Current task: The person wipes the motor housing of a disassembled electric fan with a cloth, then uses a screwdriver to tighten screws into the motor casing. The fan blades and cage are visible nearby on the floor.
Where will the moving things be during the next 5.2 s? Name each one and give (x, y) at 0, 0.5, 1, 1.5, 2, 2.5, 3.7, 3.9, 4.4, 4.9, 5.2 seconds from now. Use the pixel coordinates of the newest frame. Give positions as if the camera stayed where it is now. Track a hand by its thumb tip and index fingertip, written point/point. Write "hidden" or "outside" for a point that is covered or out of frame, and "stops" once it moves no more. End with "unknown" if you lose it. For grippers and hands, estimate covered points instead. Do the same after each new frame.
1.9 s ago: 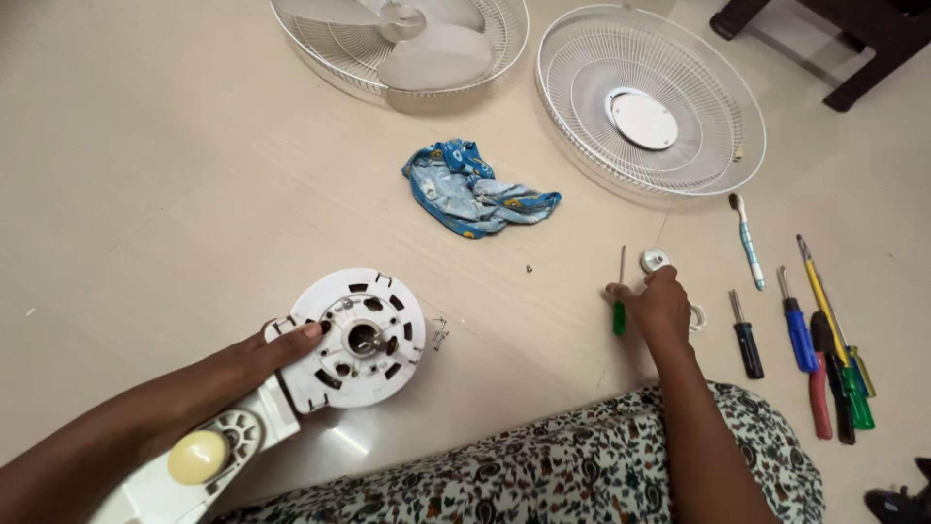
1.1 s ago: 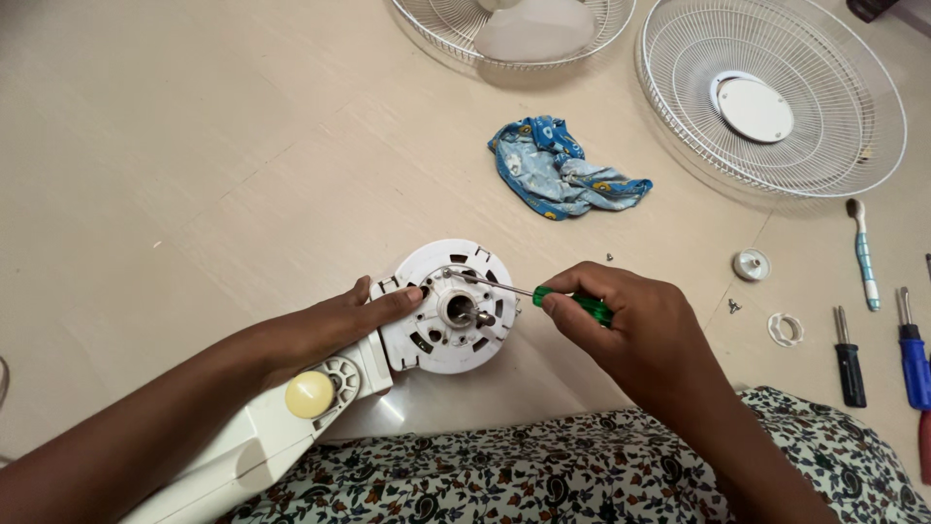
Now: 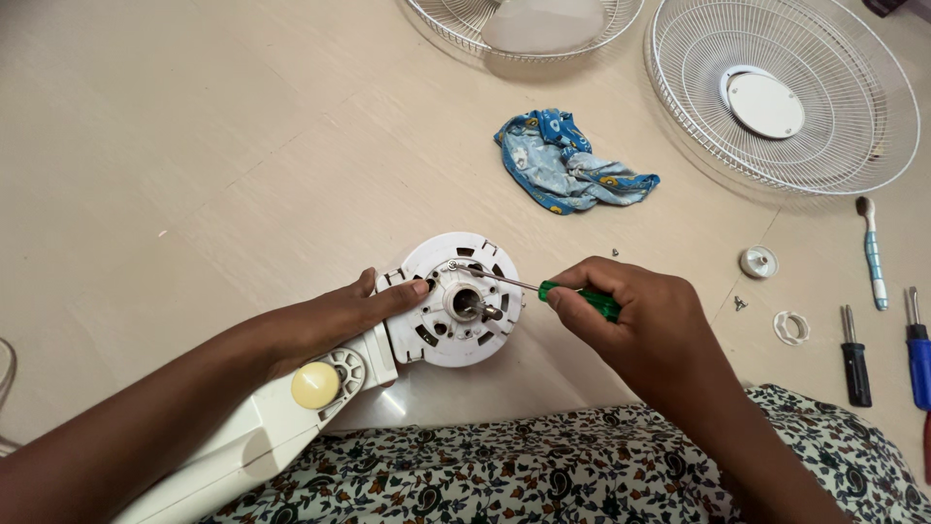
green-handled screwdriver: (547, 291) (550, 289) (546, 289) (533, 278) (506, 246) (503, 264) (470, 261) (465, 266) (469, 264) (469, 257) (477, 256)
left hand: (416, 285)/(400, 297) (417, 287)/(391, 290) (418, 286)/(387, 289) (416, 287)/(382, 290) (419, 290)/(379, 291) (414, 287)/(398, 303) (419, 287)/(398, 312) (425, 288)/(397, 315) (416, 285)/(414, 321) (423, 279)/(416, 323) (421, 280)/(424, 335)
right hand: (556, 302)/(560, 297) (552, 296)/(561, 292) (549, 296)/(561, 296) (542, 289)/(560, 293) (540, 233)/(533, 224) (493, 283)/(522, 246) (518, 266)/(505, 243) (524, 262)/(517, 247) (500, 268)/(524, 263) (492, 254)/(524, 238) (516, 246)/(508, 238)

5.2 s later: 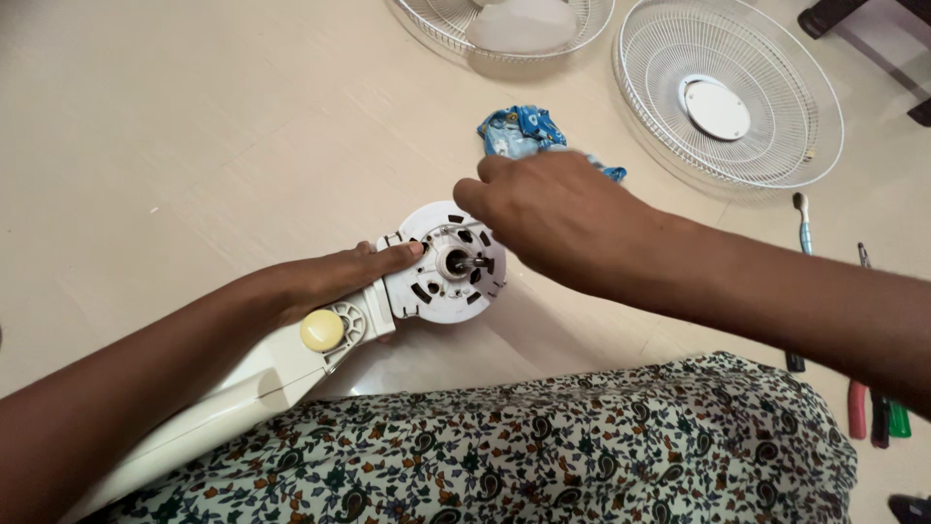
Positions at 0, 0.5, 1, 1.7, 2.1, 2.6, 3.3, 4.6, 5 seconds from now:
green-handled screwdriver: (471, 224) (502, 221) (493, 228) (522, 242) (484, 253) (520, 257) (510, 256) (534, 272) (498, 267)
white fan motor housing with stand: (387, 293) (392, 298) (401, 297) (413, 301) (412, 300) (406, 301) (416, 302) stops
left hand: (415, 250)/(413, 305) (419, 257)/(395, 293) (432, 263)/(365, 258) (437, 271)/(373, 248) (446, 265)/(411, 259) (443, 266)/(391, 263) (446, 272)/(404, 262) (448, 275)/(370, 240) (450, 278)/(371, 240)
right hand: (506, 215)/(500, 208) (487, 246)/(513, 203) (497, 231)/(537, 225) (514, 242)/(547, 260) (541, 258)/(547, 245) (512, 273)/(561, 288) (510, 261)/(556, 283) (526, 262)/(564, 293) (551, 296)/(540, 273)

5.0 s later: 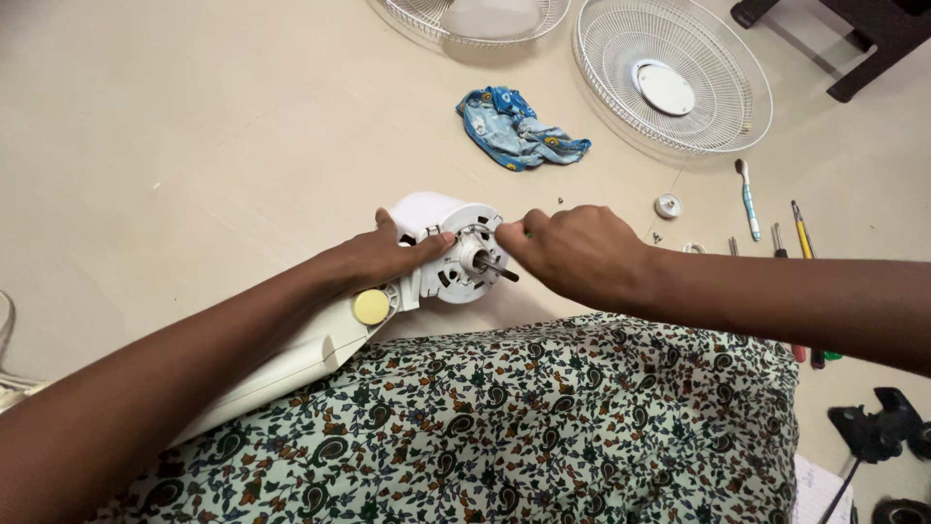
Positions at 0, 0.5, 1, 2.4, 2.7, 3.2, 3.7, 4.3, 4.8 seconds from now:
green-handled screwdriver: (492, 233) (508, 238) (531, 239) (578, 215) (578, 215) (578, 215) (578, 215) (558, 204) (520, 211)
white fan motor housing with stand: (415, 277) (414, 279) (409, 282) (385, 250) (384, 255) (385, 254) (383, 257) (393, 249) (392, 253)
left hand: (447, 246)/(365, 218) (451, 248)/(367, 214) (449, 248)/(368, 215) (414, 211)/(403, 247) (416, 217)/(399, 255) (412, 216)/(401, 258) (414, 216)/(403, 255) (420, 205)/(419, 256) (421, 207)/(414, 265)
right hand: (540, 255)/(530, 236) (512, 241)/(546, 242) (527, 219)/(544, 237) (517, 179)/(520, 168) (522, 164)/(525, 149) (525, 177)/(528, 154) (580, 167)/(576, 150) (598, 229)/(573, 217) (547, 217)/(535, 205)

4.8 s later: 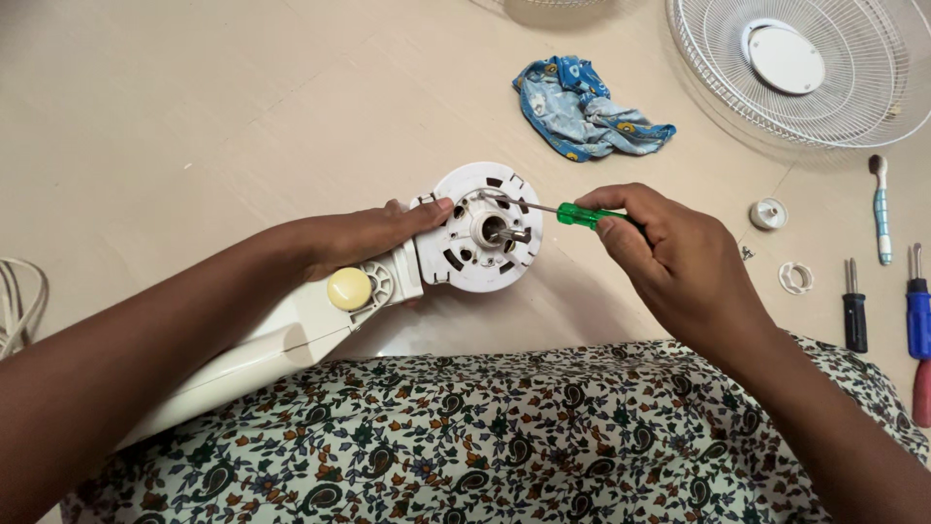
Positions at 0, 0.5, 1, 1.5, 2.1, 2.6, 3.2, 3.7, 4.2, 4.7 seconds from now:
green-handled screwdriver: (566, 214) (561, 214) (566, 214) (507, 196) (489, 188) (652, 70) (669, 232) stops
white fan motor housing with stand: (412, 258) (412, 259) (414, 259) (418, 260) (424, 254) (417, 254) (407, 242) (419, 238) (412, 255) (412, 256)
left hand: (446, 203)/(440, 272) (446, 205)/(436, 266) (447, 207)/(435, 267) (454, 210)/(441, 271) (453, 204)/(449, 267) (443, 204)/(438, 269) (455, 197)/(446, 228) (459, 190)/(448, 234) (443, 201)/(420, 216) (445, 200)/(428, 249)
right hand: (603, 223)/(590, 205) (604, 222)/(589, 207) (603, 227)/(592, 208) (563, 192)/(560, 174) (540, 199)/(537, 185) (642, 100)/(662, 95) (756, 221)/(761, 229) (752, 262)/(758, 253) (755, 255)/(758, 256) (773, 208)/(782, 199)

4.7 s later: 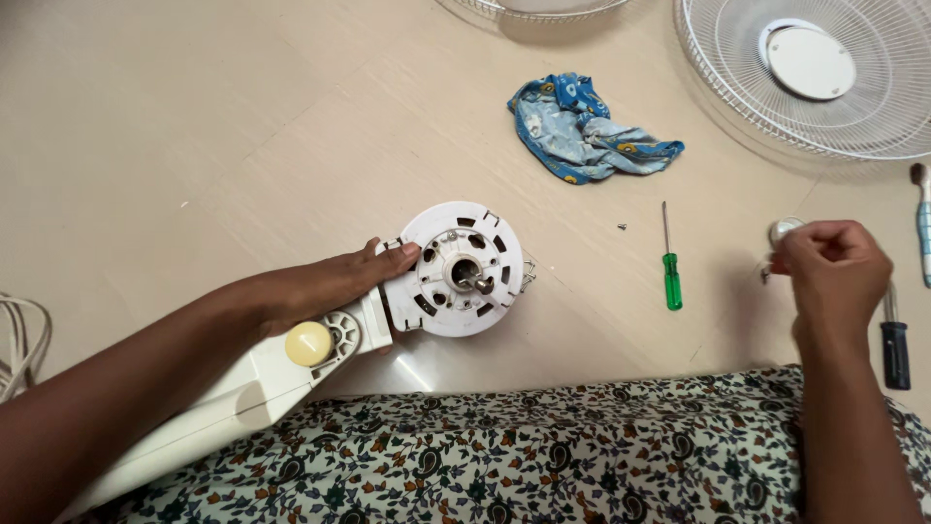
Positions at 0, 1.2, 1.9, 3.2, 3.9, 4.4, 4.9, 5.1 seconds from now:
green-handled screwdriver: (669, 259) (669, 259) (669, 259) (499, 327) (501, 314) (427, 269) (420, 267) (423, 258)
left hand: (408, 248)/(404, 292) (402, 237)/(415, 306) (400, 234)/(406, 314) (400, 236)/(406, 310) stops
right hand: (786, 236)/(796, 226) (420, 277)/(420, 268) (474, 286)/(462, 274) (473, 351)/(483, 321) (484, 339)/(483, 315) (461, 277)/(454, 268) (414, 292)/(386, 239) (438, 259)/(455, 224)

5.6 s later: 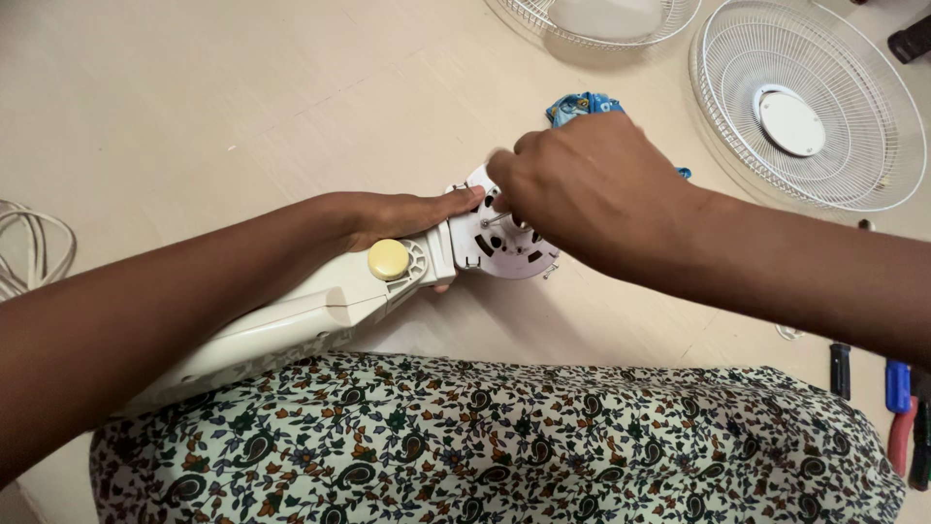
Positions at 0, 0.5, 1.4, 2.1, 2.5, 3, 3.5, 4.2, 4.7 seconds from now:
green-handled screwdriver: (500, 217) (501, 208) (524, 198) (515, 189) (513, 208) (509, 231) (498, 231) (536, 246) (504, 244)
small metal screw: (484, 224) (484, 220) (486, 222) (487, 222) (490, 226) (494, 231) stops
left hand: (479, 191)/(467, 258) (479, 189)/(471, 256) (481, 190)/(473, 256) (481, 191)/(470, 258) (483, 189)/(473, 257) (491, 196)/(474, 264) (485, 197)/(477, 258) (498, 203)/(477, 260) (498, 206)/(476, 262)
right hand: (522, 205)/(535, 183) (516, 221)/(513, 160) (542, 181)/(531, 154) (548, 181)/(547, 173) (551, 217)/(559, 187) (560, 246)/(569, 237) (517, 242)/(544, 227) (528, 239)/(545, 270) (542, 265)/(556, 269)

